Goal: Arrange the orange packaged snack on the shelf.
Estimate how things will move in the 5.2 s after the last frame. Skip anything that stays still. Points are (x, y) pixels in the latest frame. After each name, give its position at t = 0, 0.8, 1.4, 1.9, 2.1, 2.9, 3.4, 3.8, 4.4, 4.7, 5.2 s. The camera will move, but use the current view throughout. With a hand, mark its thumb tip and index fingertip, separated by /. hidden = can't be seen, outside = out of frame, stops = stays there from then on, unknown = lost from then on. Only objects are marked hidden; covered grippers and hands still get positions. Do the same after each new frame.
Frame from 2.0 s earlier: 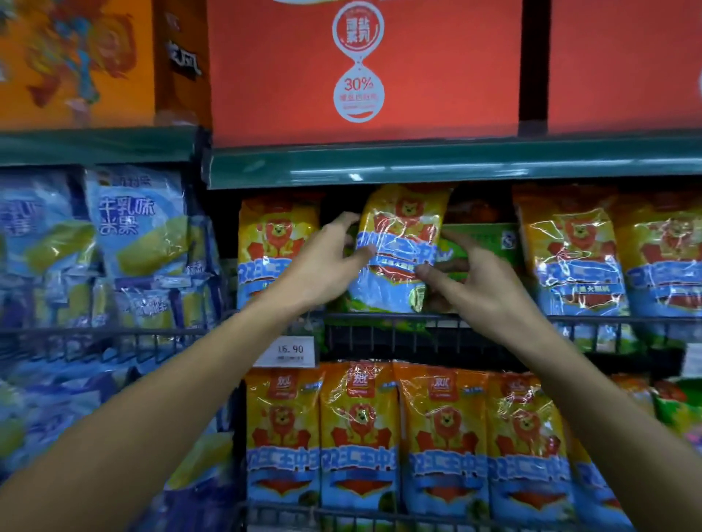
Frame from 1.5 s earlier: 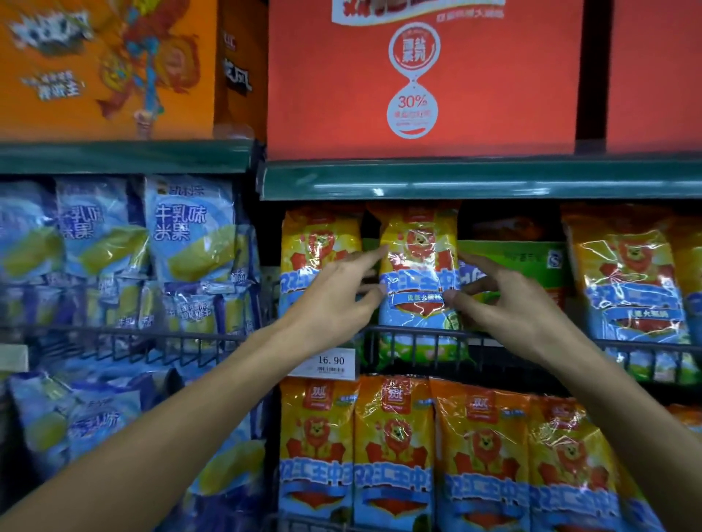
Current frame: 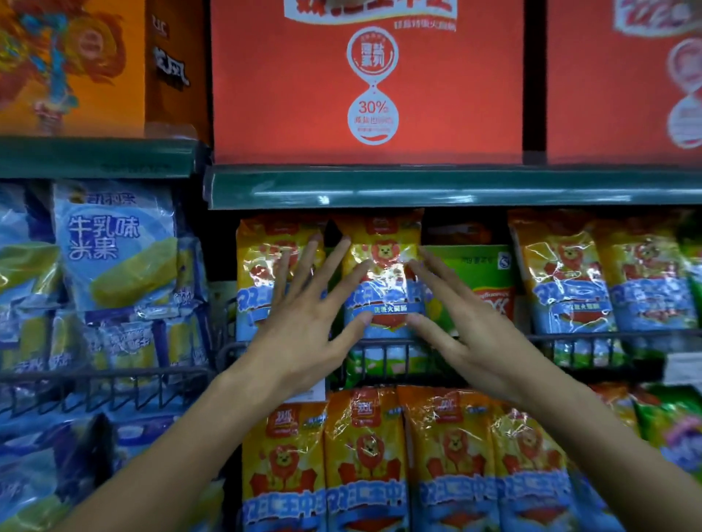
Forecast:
orange and blue snack bag with lion: (382, 296) (394, 286) (394, 286) (394, 286) (394, 286) (394, 286) (394, 286) (394, 286) (394, 286) (389, 289) (380, 286)
orange and blue snack bag with lion: (567, 287) (566, 285) (505, 271) (494, 286) (494, 289) (496, 289) (487, 288) stops
left hand: (370, 312)/(369, 256) (562, 297)/(537, 278) (497, 274)/(456, 247) (490, 296)/(470, 268) (486, 303)/(455, 241) (496, 283)/(488, 230) (469, 300)/(457, 241) (462, 285)/(460, 235) (416, 302)/(399, 247) (396, 321)/(371, 256) (386, 311)/(365, 253)
right hand: (410, 317)/(412, 251) (600, 309)/(604, 269) (538, 300)/(545, 240) (527, 317)/(532, 245) (524, 320)/(528, 246) (513, 284)/(513, 229) (521, 292)/(523, 241) (513, 291)/(512, 241) (529, 270)/(548, 233) (407, 320)/(409, 257) (402, 326)/(408, 288)

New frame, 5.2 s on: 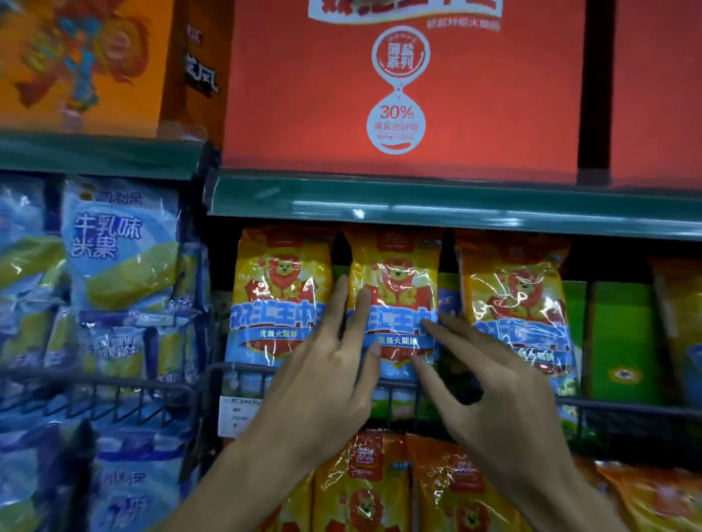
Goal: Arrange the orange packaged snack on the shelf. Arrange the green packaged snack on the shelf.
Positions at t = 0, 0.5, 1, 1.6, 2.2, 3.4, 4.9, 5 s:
orange and blue snack bag with lion: (683, 340) (683, 340) (683, 340) (670, 314) (622, 338) (627, 348) (620, 338) (620, 338)
left hand: (392, 348)/(377, 276) (402, 349)/(402, 289) outside/(675, 296) (698, 320)/(632, 271) (650, 349)/(606, 304) (660, 345)/(652, 277) outside outside
right hand: (413, 367)/(425, 322) (431, 367)/(431, 316) outside outside outside (681, 349)/(679, 275) outside outside

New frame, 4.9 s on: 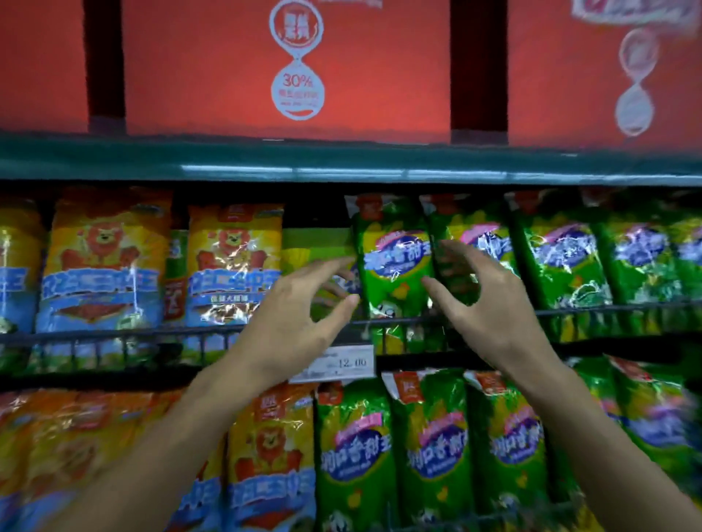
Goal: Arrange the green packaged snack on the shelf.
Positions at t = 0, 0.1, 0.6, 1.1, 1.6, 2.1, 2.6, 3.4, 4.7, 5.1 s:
green snack bag with corn: (395, 272) (395, 272) (380, 252) (344, 269) (349, 269) (345, 270) (342, 266) (337, 266) (329, 264) (329, 264)
left hand: (352, 297)/(353, 258) (373, 286)/(358, 246) (355, 257)/(341, 233) (324, 281)/(300, 258) (320, 284)/(326, 251) (332, 263)/(335, 221) (311, 271)/(317, 225) (309, 289)/(311, 235) (205, 289)/(185, 230) (198, 288)/(179, 228)
right hand: (421, 278)/(438, 243) (425, 289)/(437, 267) (404, 287)/(417, 260) (364, 295)/(377, 253) (367, 299)/(385, 258) (351, 269)/(361, 223) (353, 291)/(356, 235) (362, 282)/(367, 227) (214, 286)/(276, 243) (212, 285)/(262, 238)

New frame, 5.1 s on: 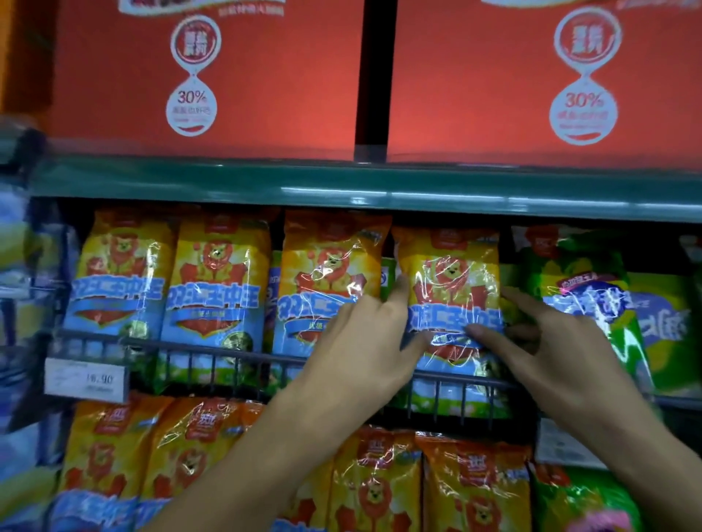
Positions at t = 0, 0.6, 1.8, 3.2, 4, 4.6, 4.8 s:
green snack bag with corn: outside outside outside outside outside (696, 331) outside
left hand: (433, 327)/(405, 258) (439, 332)/(420, 264) (298, 347)/(309, 288) (513, 365)/(511, 317) outside/(682, 284) (689, 334)/(640, 269) (693, 345)/(674, 265)
right hand: (465, 329)/(492, 275) (486, 331)/(508, 279) (323, 336)/(357, 263) (639, 357)/(637, 319) outside outside outside

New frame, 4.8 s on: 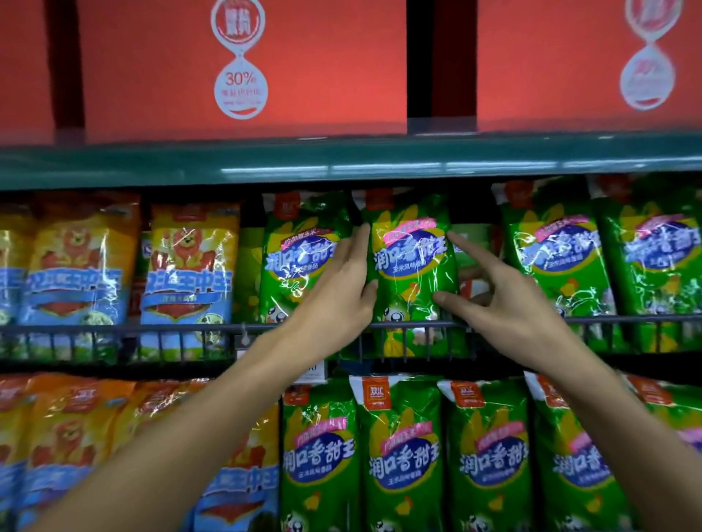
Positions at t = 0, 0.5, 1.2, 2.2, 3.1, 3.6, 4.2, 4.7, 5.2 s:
green snack bag with corn: (560, 267) (560, 267) (560, 267) (556, 265) (518, 266) (515, 266) (526, 264) stops
left hand: (377, 281)/(366, 217) (400, 277)/(407, 239) (414, 286)/(414, 225) (542, 272)/(510, 236) (501, 271)/(467, 230) (495, 270)/(466, 212) (519, 286)/(506, 237) (488, 287)/(491, 240) (417, 301)/(395, 238)
right hand: (434, 293)/(448, 225) (438, 287)/(458, 224) (420, 261)/(421, 215) (598, 281)/(605, 262) (564, 290)/(567, 250) (562, 290)/(560, 242) (540, 285)/(535, 230) (531, 286)/(529, 234) (441, 292)/(437, 228)

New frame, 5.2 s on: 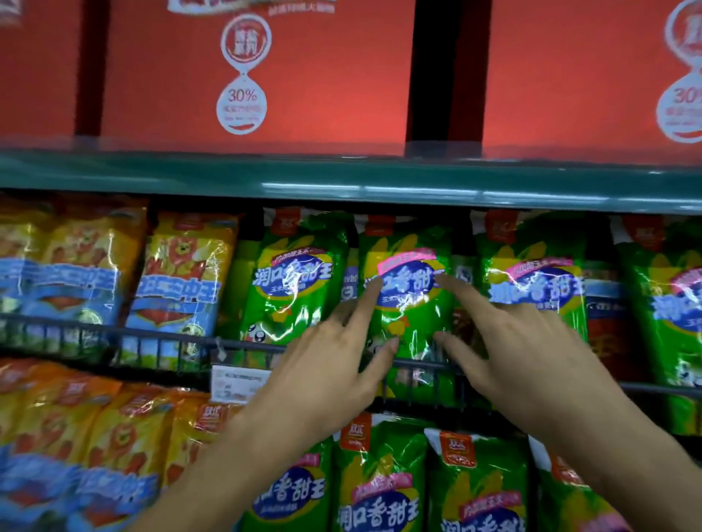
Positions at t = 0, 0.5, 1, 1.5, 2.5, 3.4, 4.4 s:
orange and blue snack bag with lion: (178, 290) (178, 290) (178, 290) (178, 290) (178, 290) (165, 286) (150, 292)
left hand: (401, 337)/(385, 265) (388, 334)/(375, 264) (381, 320)/(372, 261) (238, 303)/(246, 261) (236, 304)/(249, 265) (146, 290)/(146, 235) (356, 350)/(383, 287)
right hand: (428, 329)/(431, 258) (408, 334)/(422, 266) (414, 331)/(422, 268) (309, 324)/(322, 281) (280, 310)/(314, 260) (170, 301)/(203, 242) (455, 346)/(468, 300)

